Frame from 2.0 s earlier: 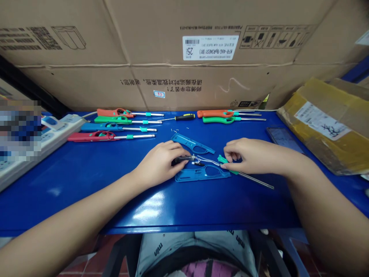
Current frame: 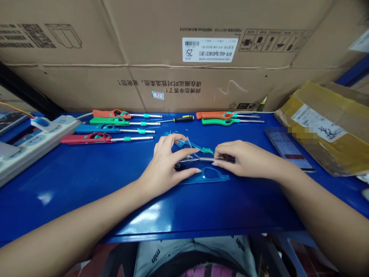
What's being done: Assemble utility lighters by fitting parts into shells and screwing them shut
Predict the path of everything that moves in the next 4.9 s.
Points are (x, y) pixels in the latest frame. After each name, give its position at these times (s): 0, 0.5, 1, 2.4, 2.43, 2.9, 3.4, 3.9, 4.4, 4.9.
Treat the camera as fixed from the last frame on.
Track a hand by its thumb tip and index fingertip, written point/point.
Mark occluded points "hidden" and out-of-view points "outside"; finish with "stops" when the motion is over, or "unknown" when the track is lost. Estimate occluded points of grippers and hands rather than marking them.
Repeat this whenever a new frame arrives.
metal nozzle tube with wired igniter: (216, 160) (216, 161) (216, 161) (219, 161) (220, 161) (216, 167) (219, 162) (220, 159) (224, 156) (220, 166)
green plastic trigger: (208, 151) (208, 150) (208, 151) (186, 155) (186, 155) (194, 164) (188, 154) (185, 146) (195, 157) (196, 172)
left hand: (197, 169)/(198, 154) (180, 157)/(183, 155) (176, 150)/(182, 148) (194, 161)/(192, 154) (194, 162)/(192, 154) (202, 173)/(200, 160) (192, 159)/(192, 152) (190, 150)/(187, 146) (197, 162)/(198, 155) (198, 180)/(202, 168)
right hand: (215, 164)/(220, 165) (211, 154)/(210, 150) (213, 155)/(211, 151) (207, 162)/(206, 159) (206, 162)/(206, 159) (206, 171)/(205, 174) (207, 162)/(205, 159) (210, 159)/(212, 159) (209, 160)/(212, 155) (208, 160)/(210, 166)

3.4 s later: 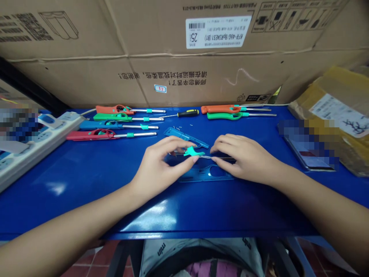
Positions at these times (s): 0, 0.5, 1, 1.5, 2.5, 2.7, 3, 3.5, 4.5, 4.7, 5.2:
metal nozzle tube with wired igniter: (226, 159) (227, 156) (232, 154) (228, 164) (228, 172) (227, 175) stops
green plastic trigger: (193, 152) (190, 143) (200, 155) (201, 172) (207, 170) (207, 170) (206, 167) (211, 161) (215, 167) stops
left hand: (197, 157)/(197, 149) (195, 147)/(192, 143) (203, 160)/(203, 153) (204, 180)/(208, 167) (207, 179)/(214, 163) (208, 177)/(214, 165) (207, 174)/(213, 160) (205, 169)/(213, 156) (201, 167)/(207, 165) (201, 166)/(208, 167) (201, 168)/(208, 170)
right hand: (213, 160)/(211, 157) (217, 157)/(218, 157) (216, 158)/(218, 152) (214, 158)/(217, 164) (208, 159)/(210, 158) (204, 166)/(211, 161) (204, 168)/(210, 167) (206, 163)/(206, 161) (212, 167)/(213, 165) stops

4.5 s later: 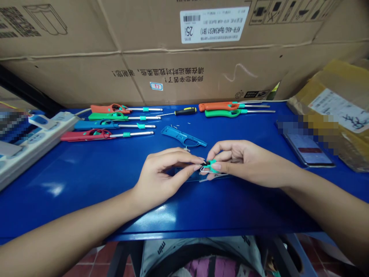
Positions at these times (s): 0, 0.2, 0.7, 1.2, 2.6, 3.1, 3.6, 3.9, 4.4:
metal nozzle tube with wired igniter: (225, 174) (224, 174) (223, 174) (229, 174) (230, 175) (227, 175) (230, 174) (232, 173) (233, 172)
left hand: (198, 166)/(204, 165) (197, 165)/(204, 167) (198, 167)/(205, 170) (200, 169)/(204, 167) (201, 173)/(209, 164) (196, 182)/(204, 164) (201, 179)/(204, 171) (201, 180)/(212, 174) (201, 177)/(209, 172)
right hand: (209, 167)/(211, 164) (208, 167)/(212, 164) (210, 169)/(211, 164) (209, 172)/(208, 165) (205, 173)/(205, 167) (204, 173)/(207, 169) (206, 171)/(208, 167) (206, 168)/(208, 164) (207, 163)/(209, 160)

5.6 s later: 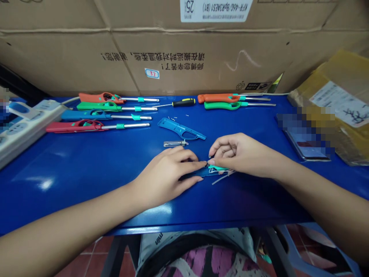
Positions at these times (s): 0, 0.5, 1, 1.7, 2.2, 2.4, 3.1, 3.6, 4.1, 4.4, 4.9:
blue lighter shell half (base): (199, 172) (199, 167) (199, 166) stops
metal nozzle tube with wired igniter: (231, 172) (233, 165) (234, 159) (232, 162) (230, 165) (229, 161) stops
green plastic trigger: (216, 167) (211, 165) (209, 161) (205, 165) (208, 166) (206, 163) (205, 158) (204, 160) stops
left hand: (201, 178)/(208, 167) (199, 174)/(204, 164) (197, 172)/(202, 162) (192, 174)/(204, 160) (190, 170)/(205, 162) (191, 170)/(205, 158) (197, 171)/(205, 165) (196, 172)/(204, 167) (198, 174)/(203, 168) stops
right hand: (209, 166)/(211, 159) (210, 158)/(216, 160) (223, 162)/(220, 167) (212, 169)/(220, 160) (214, 173)/(214, 163) (212, 167)/(215, 161) (218, 164)/(218, 164) (221, 159)/(220, 164) (222, 160)/(216, 161) (217, 163)/(213, 163) (215, 162)/(213, 165)

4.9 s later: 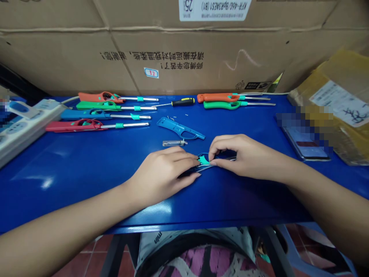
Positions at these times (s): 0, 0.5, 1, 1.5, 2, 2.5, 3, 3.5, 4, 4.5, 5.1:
blue lighter shell half (base): (197, 163) (198, 163) (199, 162) (197, 163) (198, 162) (198, 163) (196, 160) (196, 159) (196, 158) (197, 156) (196, 153)
metal nozzle tube with wired igniter: (229, 159) (230, 160) (231, 161) (231, 161) (231, 162) (233, 160) (230, 158) (227, 157) (225, 156) (226, 156) (253, 152)
green plastic trigger: (204, 161) (204, 162) (204, 162) (205, 162) (205, 162) (204, 161) (202, 158) (201, 158) (201, 157) (204, 155) (212, 153)
left hand: (198, 173)/(202, 165) (196, 169)/(200, 169) (198, 174)/(203, 169) (198, 173)/(204, 169) (197, 174)/(204, 169) (195, 173)/(204, 167) (191, 170)/(201, 164) (190, 169)/(200, 164) (191, 167)/(200, 163) (193, 167)/(201, 162) (176, 145)/(182, 139)
right hand: (214, 162)/(212, 164) (215, 162)/(211, 166) (216, 164)/(212, 168) (217, 164)/(211, 169) (226, 162)/(224, 167) (230, 159)/(237, 164) (232, 159)/(231, 162) (230, 158)/(227, 161) (224, 156)/(223, 152) (220, 155)/(225, 156) (212, 156)/(210, 157)

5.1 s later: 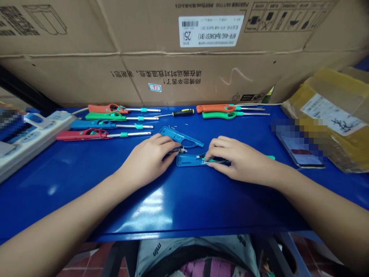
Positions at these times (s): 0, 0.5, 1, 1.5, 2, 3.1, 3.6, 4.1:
blue lighter shell half (base): (195, 161) (195, 162) (195, 164) (194, 165) (200, 167) stops
clear gas tank: (175, 150) (178, 149) (188, 160) (185, 158) (182, 161) (183, 160) (187, 159) (190, 165)
metal nozzle tube with wired igniter: (248, 159) (247, 158) (250, 158) (249, 158) (248, 159) (247, 159) (247, 159) (232, 163)
left hand: (177, 153)/(182, 147) (180, 152)/(186, 148) (189, 166)/(195, 159) (186, 162)/(188, 158) (198, 163)/(197, 167) (187, 151)/(201, 154) (192, 155)/(202, 154) (195, 165)/(201, 163)
right hand: (210, 164)/(208, 164) (207, 165)/(207, 164) (207, 165)/(205, 166) (207, 167)/(205, 168) (207, 170)/(202, 169) (206, 172)/(201, 171) (208, 168)/(207, 169) (209, 167)/(210, 169)

